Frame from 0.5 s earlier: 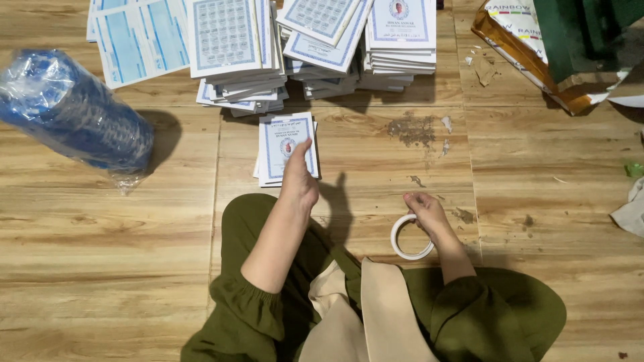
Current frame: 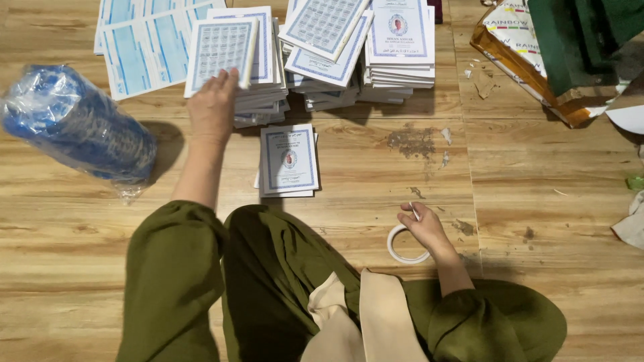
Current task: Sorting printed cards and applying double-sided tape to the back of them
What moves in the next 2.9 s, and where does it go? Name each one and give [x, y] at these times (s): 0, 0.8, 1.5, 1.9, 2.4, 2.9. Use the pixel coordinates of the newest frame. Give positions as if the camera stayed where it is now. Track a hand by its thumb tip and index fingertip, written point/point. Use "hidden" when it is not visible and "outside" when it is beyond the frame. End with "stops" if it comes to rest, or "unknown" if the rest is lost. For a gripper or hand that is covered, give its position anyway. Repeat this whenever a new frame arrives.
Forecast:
white double-sided tape roll: [409, 243] [389, 246] [364, 250] [363, 250] [400, 246] [439, 252]
blue-bordered card with printed grid: [221, 55] [384, 203] stops
left hand: [233, 88]/[236, 74] [351, 216]/[358, 210] [347, 218]/[360, 209] [350, 222]/[360, 209] [350, 222]/[361, 202] [349, 222]/[361, 199]
right hand: [401, 219]/[403, 210] [384, 224]/[381, 222] [359, 226]/[361, 224] [360, 226]/[362, 225] [385, 228]/[389, 226] [419, 229]/[424, 229]

